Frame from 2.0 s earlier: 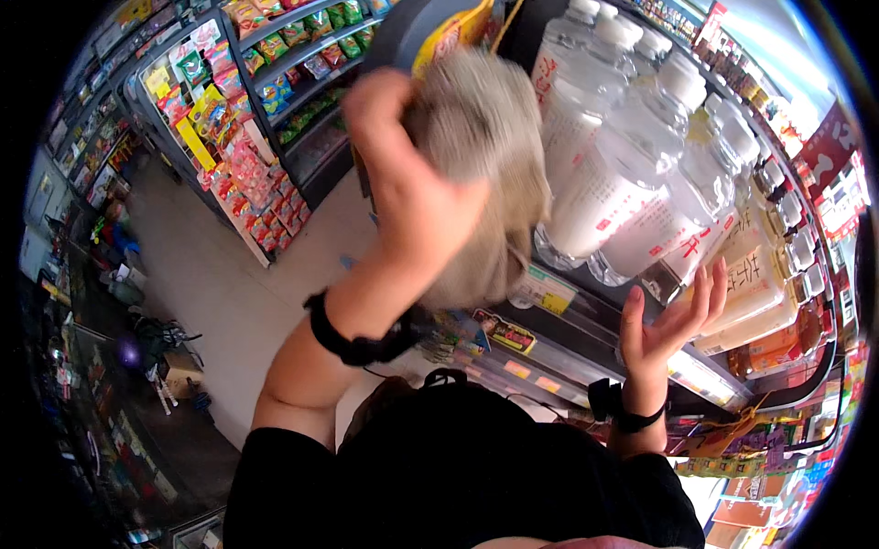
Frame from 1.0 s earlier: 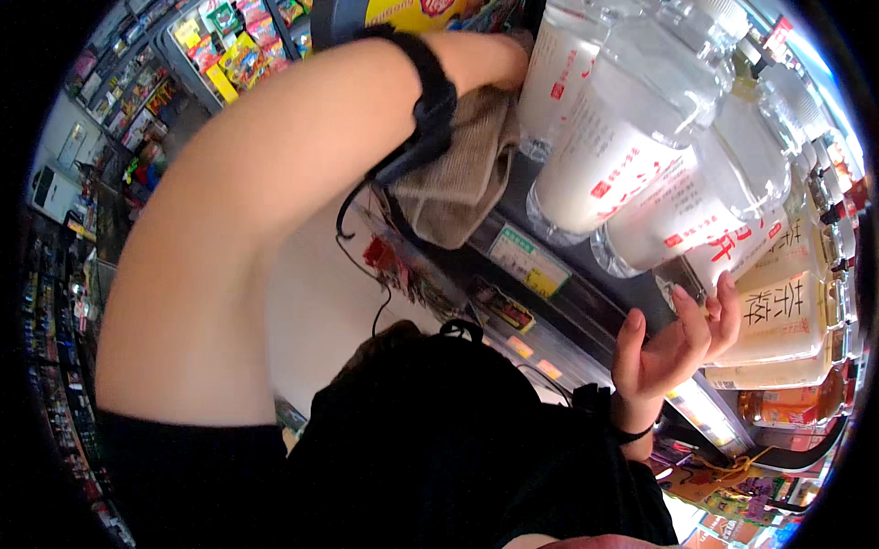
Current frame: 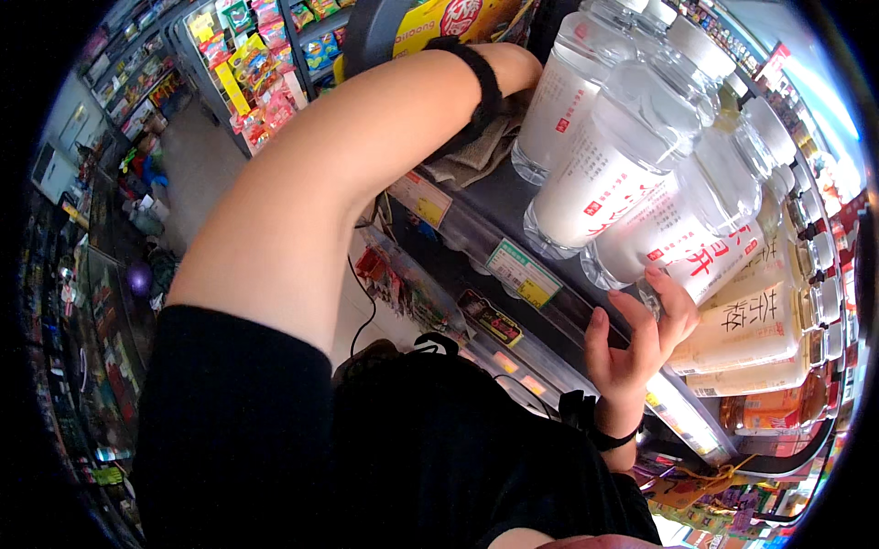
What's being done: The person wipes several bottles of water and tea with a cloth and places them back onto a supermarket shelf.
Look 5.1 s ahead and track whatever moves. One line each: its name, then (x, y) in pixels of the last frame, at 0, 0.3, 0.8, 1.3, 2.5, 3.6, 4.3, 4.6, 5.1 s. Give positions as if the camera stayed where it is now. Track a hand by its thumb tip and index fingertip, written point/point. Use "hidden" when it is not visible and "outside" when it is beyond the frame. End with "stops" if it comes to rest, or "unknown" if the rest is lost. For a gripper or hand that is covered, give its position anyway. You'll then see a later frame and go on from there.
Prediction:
gray-brown cloth: (478, 148) (483, 145) (472, 166) (500, 164) (481, 157) (462, 156) (489, 149) (498, 147) (567, 116)
left hand: (529, 92)/(530, 83) (497, 112)/(518, 117) (484, 144)/(497, 135) (538, 99)/(534, 82) (531, 100)/(535, 100) (527, 127)/(531, 100) (571, 122)/(565, 89) (581, 107)/(586, 69) (582, 114)/(585, 74)
right hand: (603, 311)/(615, 294) (610, 317)/(621, 306) (607, 326)/(613, 319) (608, 339)/(615, 335) (592, 330)/(600, 320) (593, 338)/(604, 328) (604, 307)/(640, 276) (612, 304)/(669, 268) (624, 314)/(676, 275)

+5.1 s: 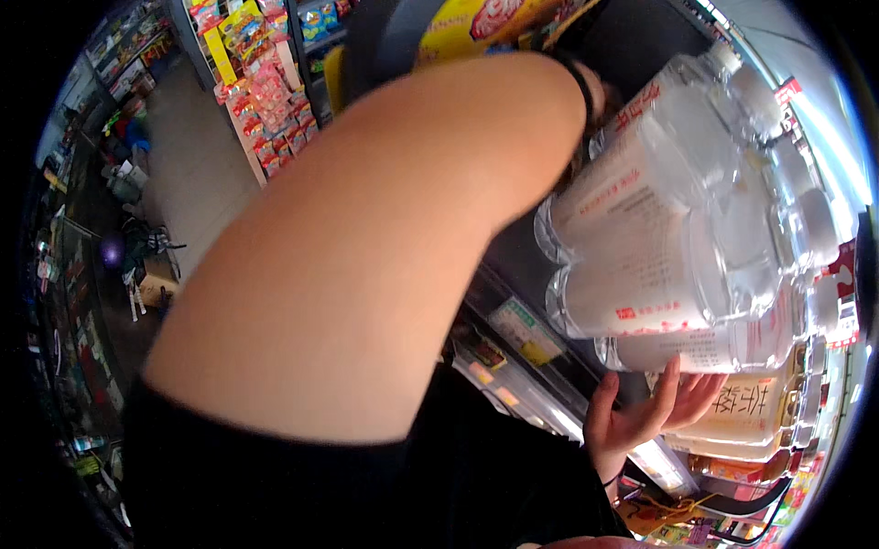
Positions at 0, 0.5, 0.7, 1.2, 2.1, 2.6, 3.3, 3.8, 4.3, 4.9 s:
gray-brown cloth: (588, 144) (508, 160) (485, 160) (444, 184) (475, 221) (503, 159) (478, 10) outside outside hidden
left hand: (606, 147)/(616, 102) (583, 136)/(605, 105) (542, 146)/(571, 120) (497, 206)/(524, 161) (513, 245)/(537, 224) (602, 94)/(623, 77) (449, 18)/outside unknown
right hand: (621, 380)/(682, 363) (624, 368)/(687, 346) (620, 370)/(678, 349) (608, 365)/(667, 343) (611, 374)/(658, 347) (614, 368)/(660, 343) (594, 378)/(628, 350) (580, 388)/(612, 364) (575, 387)/(603, 365) (595, 382)/(624, 360)

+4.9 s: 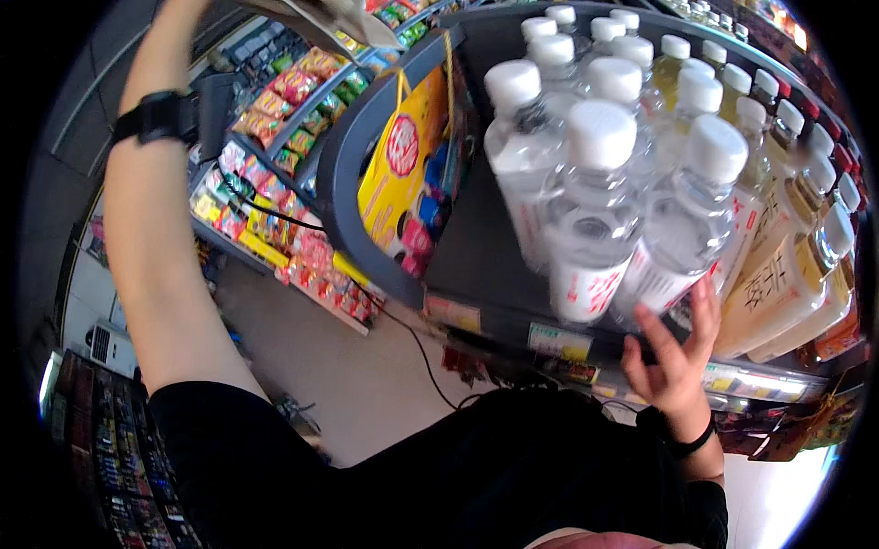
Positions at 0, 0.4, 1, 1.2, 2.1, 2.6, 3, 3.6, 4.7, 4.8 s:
gray-brown cloth: (330, 19) (191, 365) (482, 402) (497, 403) (731, 448) (732, 488) (724, 497) (708, 462) (718, 510) (708, 504)
tea bottle with white label and cap: hidden hidden (578, 336) (578, 336) (578, 336) (590, 332) (600, 330) (646, 437) (644, 493) (625, 491)
left hand: outside (139, 314)/(120, 289) (471, 417)/(445, 378) (489, 425)/(477, 377) (615, 361)/(593, 334) (597, 305)/(559, 290) (625, 335)/(589, 312) (638, 456)/(653, 418) (668, 521)/(654, 469) (656, 517)/(641, 462)
right hand: (636, 351)/(635, 322) (674, 363)/(694, 346) (489, 434)/(481, 381) (510, 418)/(506, 383) (718, 476)/(732, 432) (693, 488)/(709, 461) (687, 497)/(697, 475) (664, 478)/(694, 442) outside/(707, 490) outside/(687, 493)

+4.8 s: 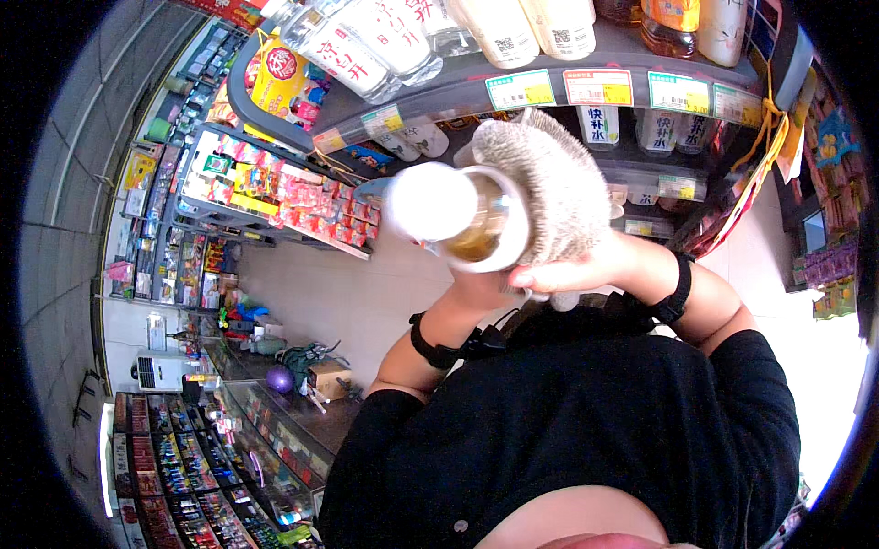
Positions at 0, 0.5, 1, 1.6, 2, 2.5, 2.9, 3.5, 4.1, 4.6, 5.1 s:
gray-brown cloth: (552, 189) (500, 173) (498, 167) (555, 134) (579, 136) (585, 134) (590, 140) (583, 122) (565, 129) (557, 141) (516, 139)
tea bottle with white label and cap: (474, 220) (375, 170) (346, 136) (305, 69) (316, 57) (356, 10) outside hidden hidden hidden hidden
tea bottle with white label and cap: (427, 139) (427, 139) (427, 139) (427, 139) (427, 139) (427, 139) (427, 139) (427, 139) (466, 144) (499, 150) (485, 163)
left hand: (530, 252)/(478, 183) (385, 189)/(377, 145) (333, 141)/(341, 101) (304, 56)/(288, 59) (335, 73)/(301, 58) (374, 26)/(336, 19) (377, 19)/(371, 13) (309, 99)/(315, 97) (454, 124)/(431, 114) (489, 149)/(478, 125) (482, 194)/(468, 133)
right hand: (512, 285)/(487, 166) (470, 227)/(472, 145) (454, 206)/(445, 165) (516, 169)/(511, 142) (539, 157)/(534, 128) (541, 156)/(537, 125) (547, 153)/(546, 121) (549, 142)/(545, 103) (537, 154)/(533, 111) (530, 170)/(526, 121) (493, 164)/(483, 110)

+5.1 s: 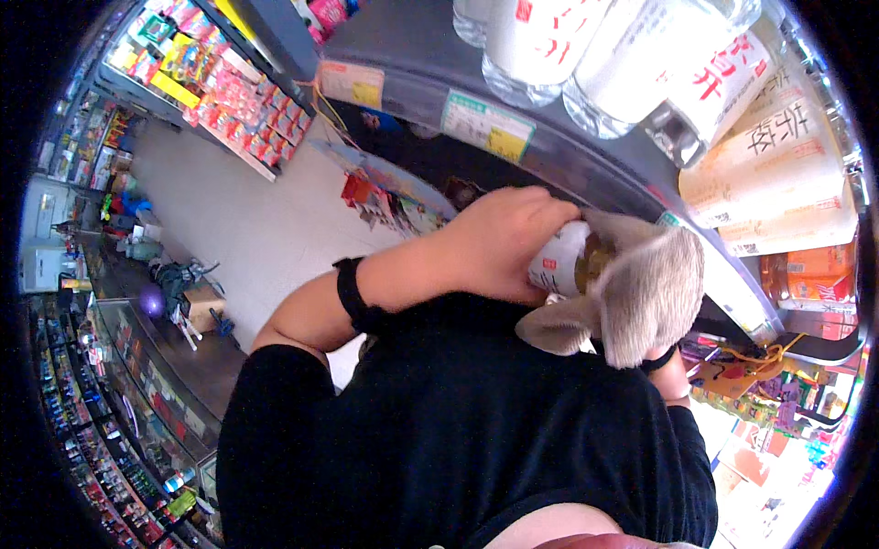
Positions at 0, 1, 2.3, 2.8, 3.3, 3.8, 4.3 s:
gray-brown cloth: (639, 291) (500, 179) (668, 235) (661, 257) (671, 252) (672, 259) (661, 248)
tea bottle with white label and cap: (566, 258) (436, 181) outside outside outside outside outside
left hand: (548, 295)/(578, 220) (477, 217)/(430, 143) outside outside outside outside outside
right hand: (588, 284)/(619, 216) (419, 267)/(457, 131) (672, 234)/(698, 201) (656, 271)/(691, 224) (666, 267)/(717, 209) (665, 275)/(725, 223) (644, 287)/(669, 240)

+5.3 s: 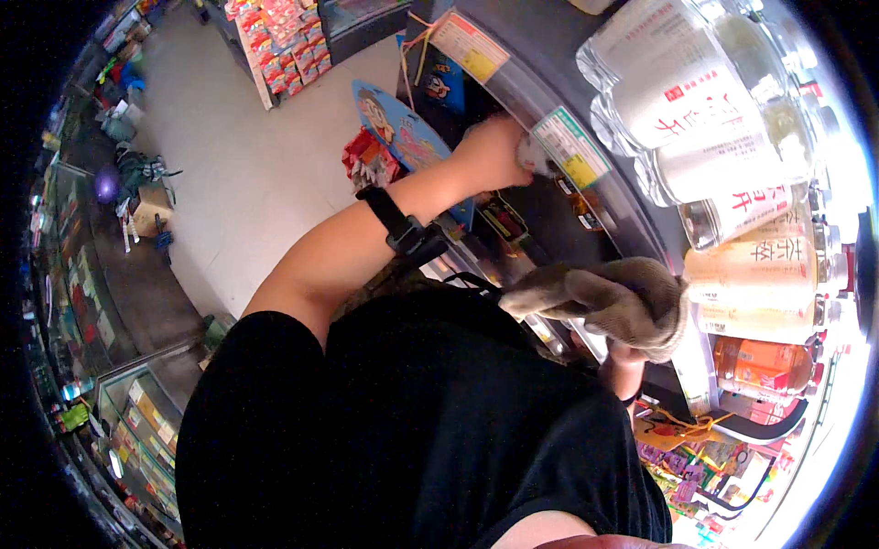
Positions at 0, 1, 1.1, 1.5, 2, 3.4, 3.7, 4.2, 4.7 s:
gray-brown cloth: (621, 302) (590, 255) (594, 278) (592, 273) (526, 266) (643, 316) (660, 373) (656, 370) (664, 362)
tea bottle with white label and cap: (549, 167) hidden hidden hidden (413, 189) (597, 228) outside outside outside
left hand: (532, 160)/(539, 122) (476, 272)/(492, 200) (475, 258)/(472, 187) (408, 305)/(392, 213) (366, 331)/(384, 220) (561, 417)/(662, 224) outside outside outside
right hand: (620, 295)/(629, 289) (548, 304)/(585, 227) (545, 323)/(620, 243) (509, 357)/(621, 239) (410, 338)/(517, 215) (579, 279)/(600, 256) (661, 352)/(676, 341) (676, 357)/(690, 346) (683, 346)/(695, 335)

